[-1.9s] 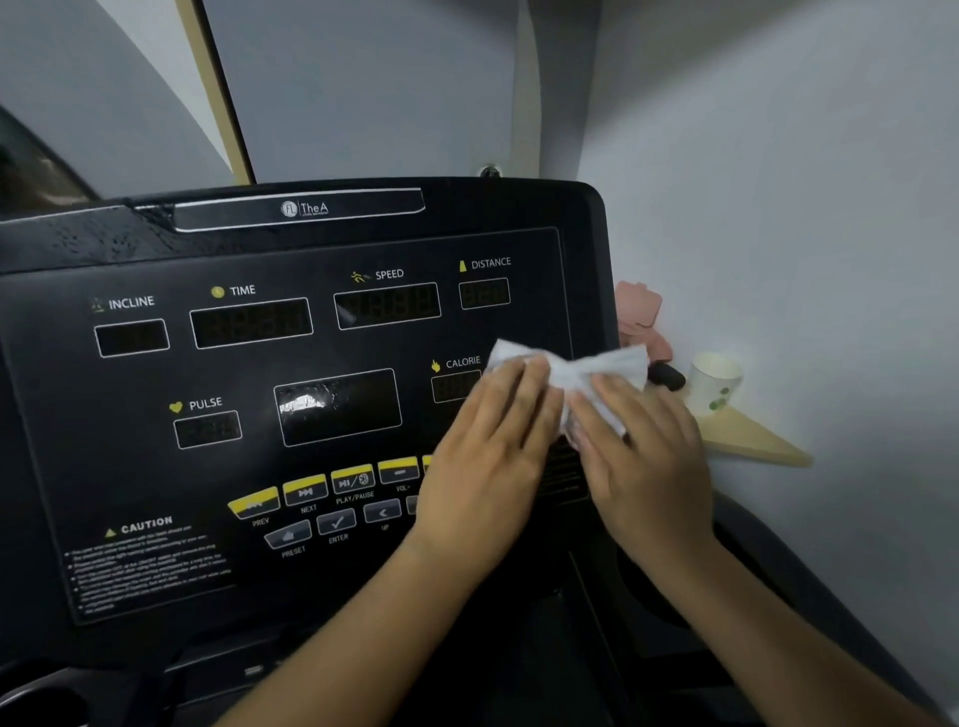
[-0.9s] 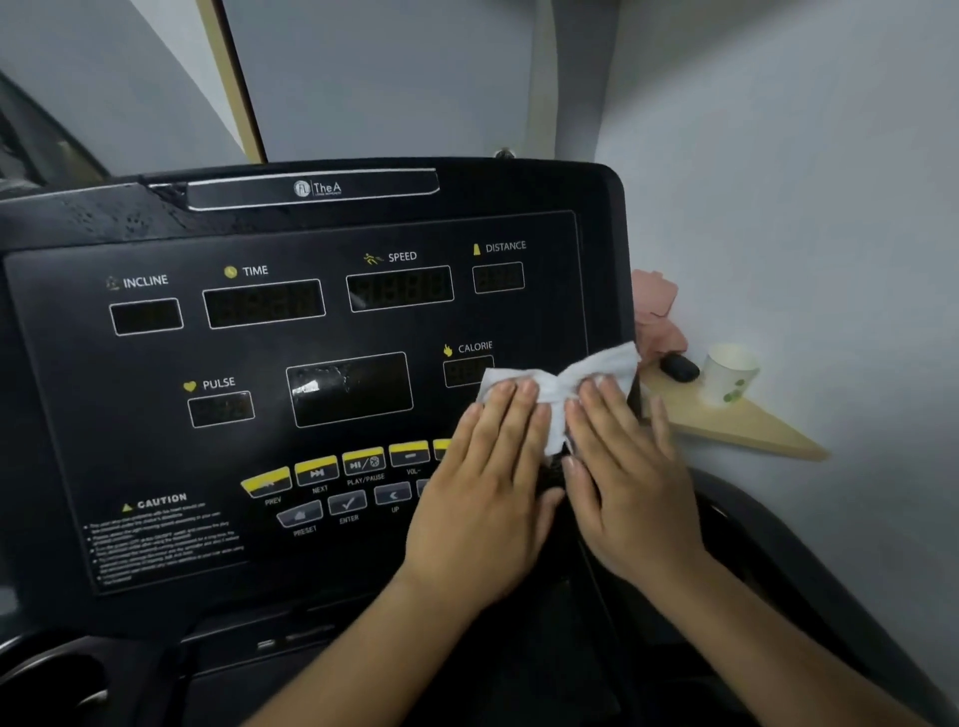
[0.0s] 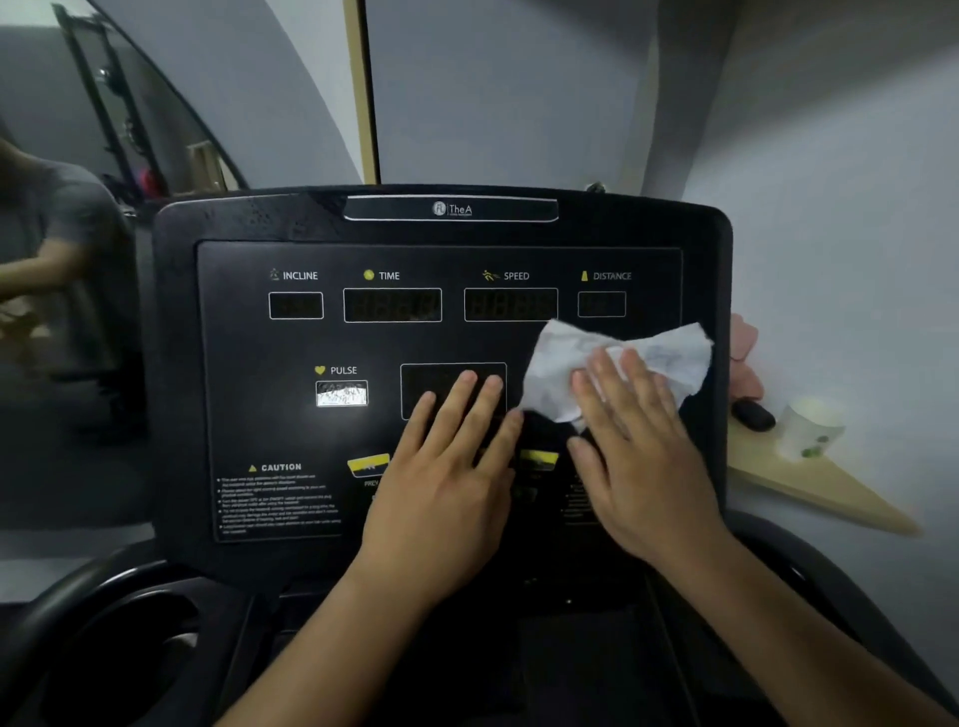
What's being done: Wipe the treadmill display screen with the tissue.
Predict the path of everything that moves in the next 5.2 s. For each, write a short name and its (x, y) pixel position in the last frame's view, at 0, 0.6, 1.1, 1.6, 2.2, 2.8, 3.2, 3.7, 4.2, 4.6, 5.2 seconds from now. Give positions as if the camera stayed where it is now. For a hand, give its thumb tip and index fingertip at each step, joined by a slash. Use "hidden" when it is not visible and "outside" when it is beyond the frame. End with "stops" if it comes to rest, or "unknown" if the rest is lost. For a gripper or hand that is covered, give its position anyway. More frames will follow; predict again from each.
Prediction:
white tissue: (608, 370) (567, 411) (605, 311) (550, 326) (574, 298) (535, 308) (550, 322) (589, 342) (615, 317) (641, 310) (486, 306)
left hand: (501, 467)/(506, 412) (461, 463)/(463, 407) (433, 466)/(437, 404) (431, 442)/(435, 392) (431, 437)/(439, 389) (426, 405)/(442, 352) (436, 413)/(452, 353) (451, 417)/(439, 344) (455, 421)/(441, 347) (410, 448)/(372, 349) (401, 436)/(366, 349)
right hand: (578, 435)/(582, 369) (530, 473)/(531, 409) (522, 396)/(543, 323) (517, 329)/(526, 311) (514, 355)/(533, 276) (465, 368)/(480, 290) (473, 387)/(485, 310) (526, 374)/(543, 303) (538, 341)/(565, 258) (560, 340)/(585, 259) (438, 347)/(465, 255)

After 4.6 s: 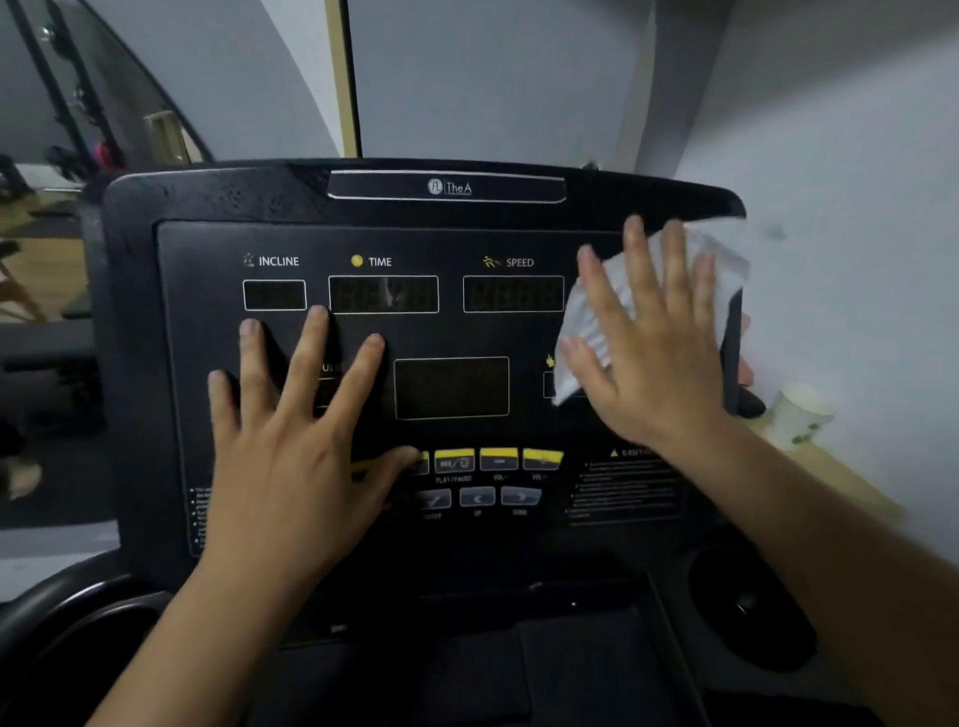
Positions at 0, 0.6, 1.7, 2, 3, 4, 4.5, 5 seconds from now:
white tissue: (652, 300) (487, 296) (235, 383) (167, 401) (232, 402) (351, 482) (426, 437) (511, 402)
left hand: (406, 451)/(362, 342) (396, 437)/(355, 343) (50, 605)/(106, 512) (118, 586)/(156, 472) (196, 464)/(169, 399) (341, 551)/(321, 471) (430, 506)/(423, 437) (504, 463)/(497, 394)
right hand: (565, 332)/(592, 244) (434, 340)/(463, 239) (209, 435)/(178, 343) (166, 474)/(118, 383) (241, 474)/(248, 382) (379, 568)/(369, 477) (448, 516)/(437, 432) (515, 481)/(517, 402)

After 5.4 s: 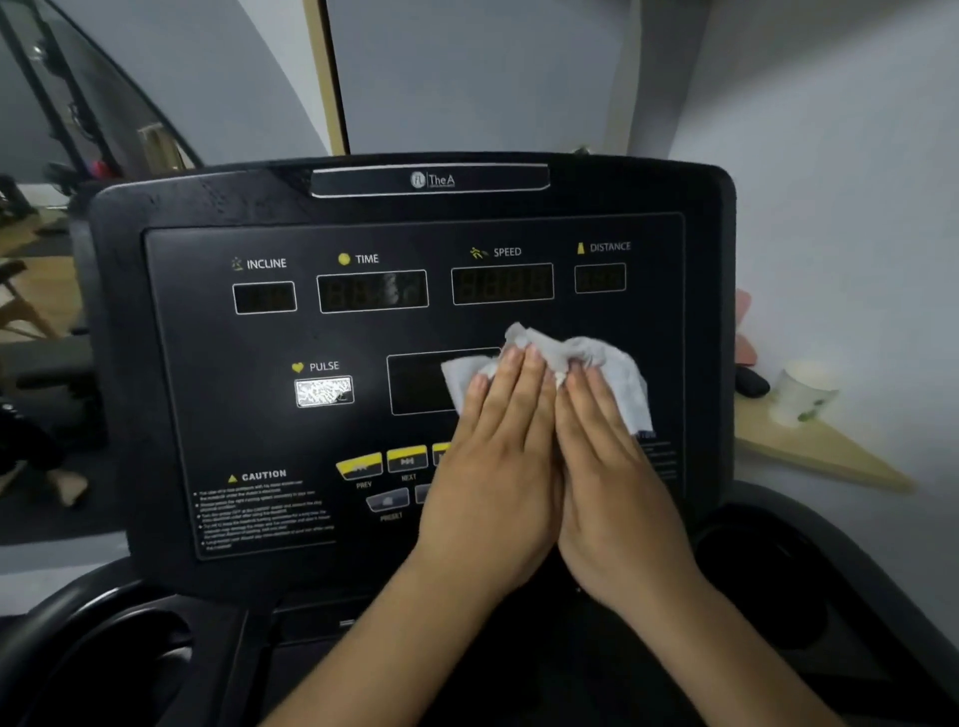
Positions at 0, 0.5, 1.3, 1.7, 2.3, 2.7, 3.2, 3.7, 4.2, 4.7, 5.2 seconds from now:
white tissue: (554, 381) (616, 371) (690, 365) (678, 407) (651, 503) (619, 502) (552, 473) (493, 413) (402, 442) (319, 484) (247, 537)
left hand: (552, 442)/(543, 373) (593, 430)/(594, 353) (685, 420)/(686, 342) (678, 474)/(662, 395) (650, 611)/(635, 524) (610, 604)/(604, 527) (545, 548)/(541, 476) (469, 485)/(472, 421) (393, 529)/(381, 450) (328, 574)/(301, 493) (278, 604)/(240, 516)
right hand: (555, 457)/(559, 377) (627, 432)/(632, 372) (692, 442)/(704, 370) (674, 488)/(682, 412) (666, 606)/(655, 507) (657, 606)/(620, 511) (564, 540)/(561, 470) (503, 489)/(508, 417) (395, 523)/(417, 440) (318, 582)/(335, 489) (249, 628)/(266, 533)

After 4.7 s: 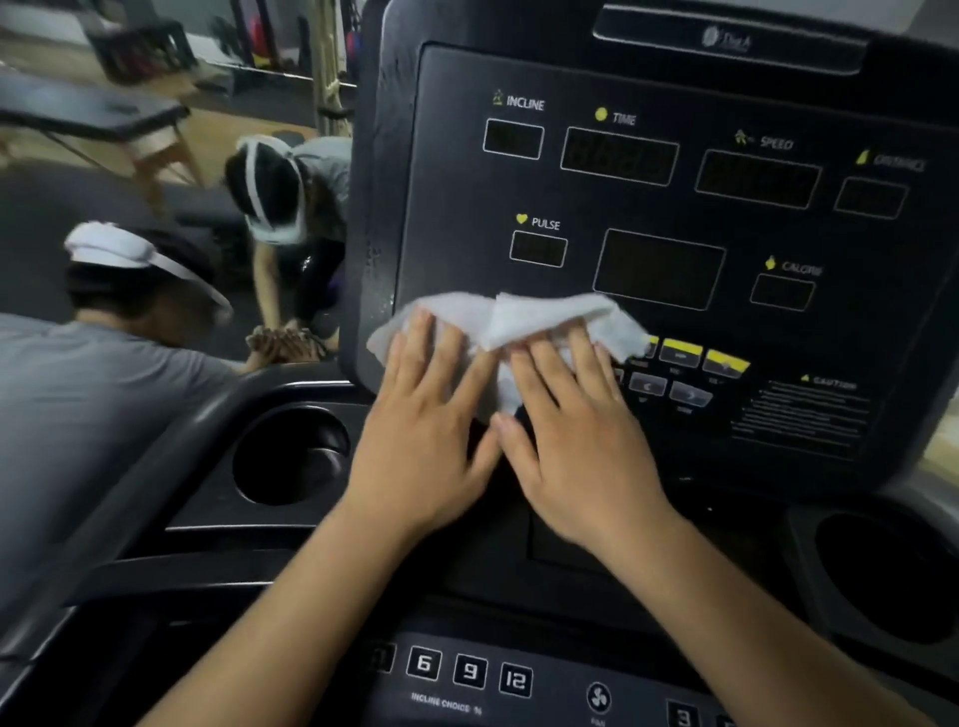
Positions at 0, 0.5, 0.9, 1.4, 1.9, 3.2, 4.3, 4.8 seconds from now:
white tissue: (506, 336) (438, 362) (419, 341) (438, 81) (442, 288) (591, 430) (808, 458) (793, 399)
left hand: (499, 414)/(482, 341) (453, 424)/(433, 343) (441, 419)/(420, 329) (469, 182)/(453, 83) (452, 385)/(427, 288) (581, 536)/(578, 429) (787, 547)/(813, 451) (769, 494)/(747, 387)
right hand: (495, 415)/(514, 346) (435, 432)/(448, 366) (429, 425)/(434, 362) (451, 182)/(464, 115) (435, 382)/(443, 303) (600, 481)/(609, 449) (807, 531)/(808, 487) (825, 467)/(818, 403)

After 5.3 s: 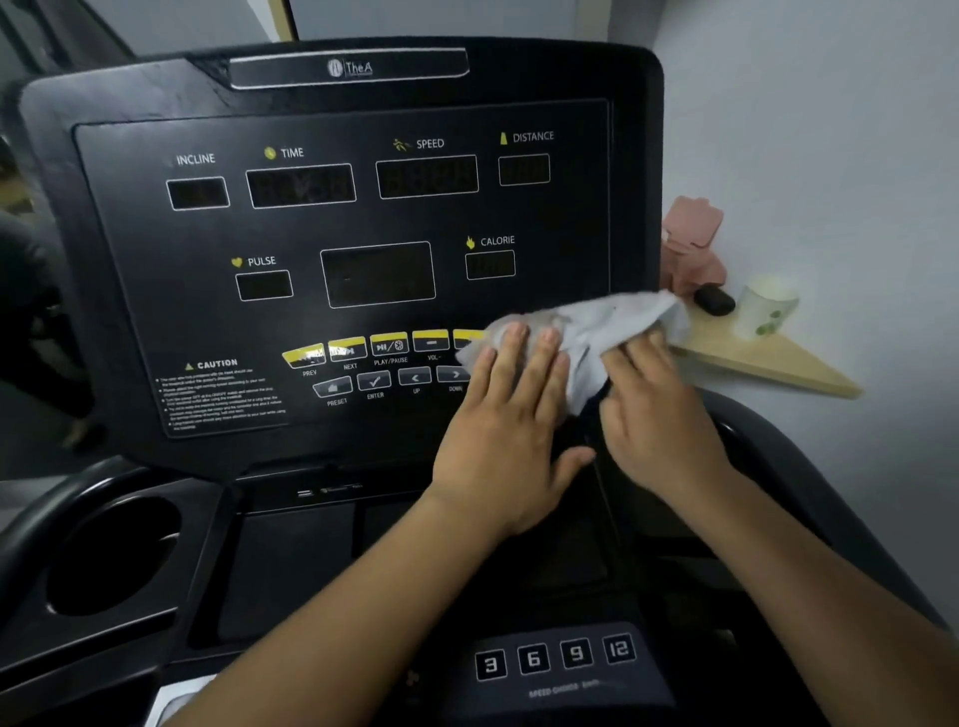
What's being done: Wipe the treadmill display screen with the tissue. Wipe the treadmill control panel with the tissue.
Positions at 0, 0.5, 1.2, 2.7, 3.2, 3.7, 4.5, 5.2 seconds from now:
white tissue: (577, 339) (525, 413) (270, 462) (581, 429) (529, 416) (432, 407) (411, 410) (257, 523)
left hand: (589, 442)/(559, 349) (511, 494)/(496, 431) (245, 529)/(222, 516) (554, 456)/(545, 450) (523, 374)/(528, 363) (390, 346)/(395, 363) (378, 371)/(349, 377) (201, 508)/(170, 517)
right hand: (616, 387)/(605, 334) (543, 488)/(540, 418) (307, 551)/(277, 463) (601, 463)/(592, 439) (536, 358)/(537, 303) (478, 345)/(467, 345) (458, 378)/(457, 365) (333, 488)/(337, 486)

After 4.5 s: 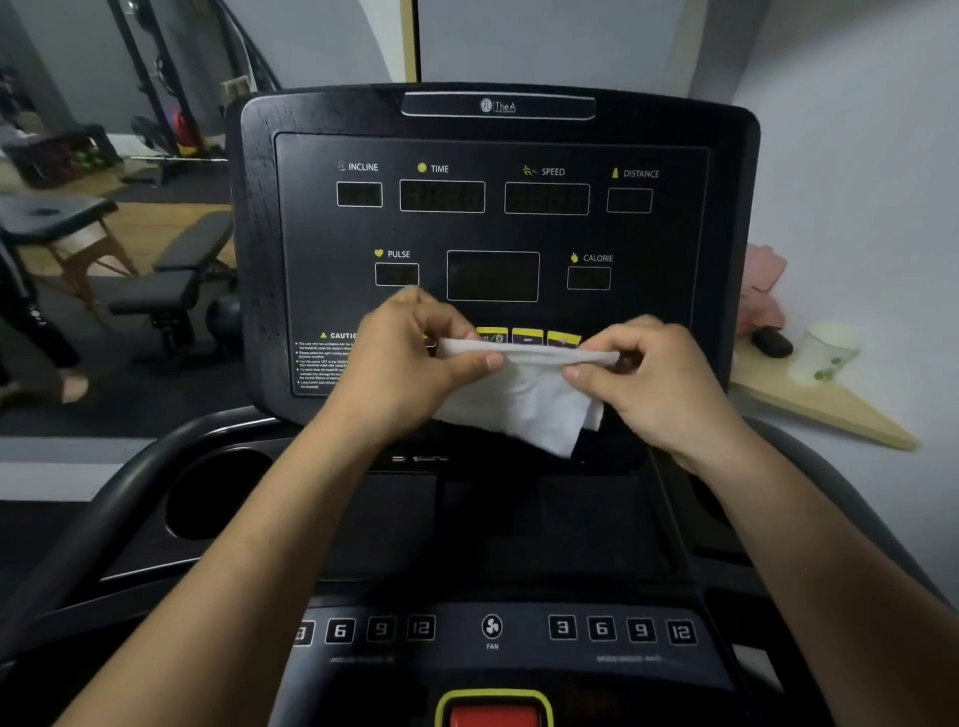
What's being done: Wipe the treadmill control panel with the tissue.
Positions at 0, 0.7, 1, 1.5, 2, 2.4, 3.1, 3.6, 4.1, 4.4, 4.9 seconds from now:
white tissue: (521, 390) (382, 468) (353, 515) (352, 510) (349, 517) (362, 516) (364, 517) (365, 499) (364, 511) (445, 529) (422, 533)
left hand: (500, 353)/(476, 354) (338, 448)/(323, 448) (360, 525)/(378, 504) (356, 501)/(355, 463) (351, 577)/(351, 585) (362, 582)/(363, 564) (384, 571)/(388, 534) (400, 539)/(390, 493) (379, 538)/(372, 556) (487, 583)/(470, 574) (450, 592)/(429, 596)
right hand: (563, 368)/(565, 357) (442, 449)/(447, 448) (332, 461)/(333, 459) (375, 490)/(370, 462) (349, 570)/(365, 543) (380, 604)/(398, 576) (394, 571)/(397, 583) (419, 535)/(373, 506) (427, 547)/(365, 533) (552, 570)/(466, 559) (494, 580)/(449, 557)

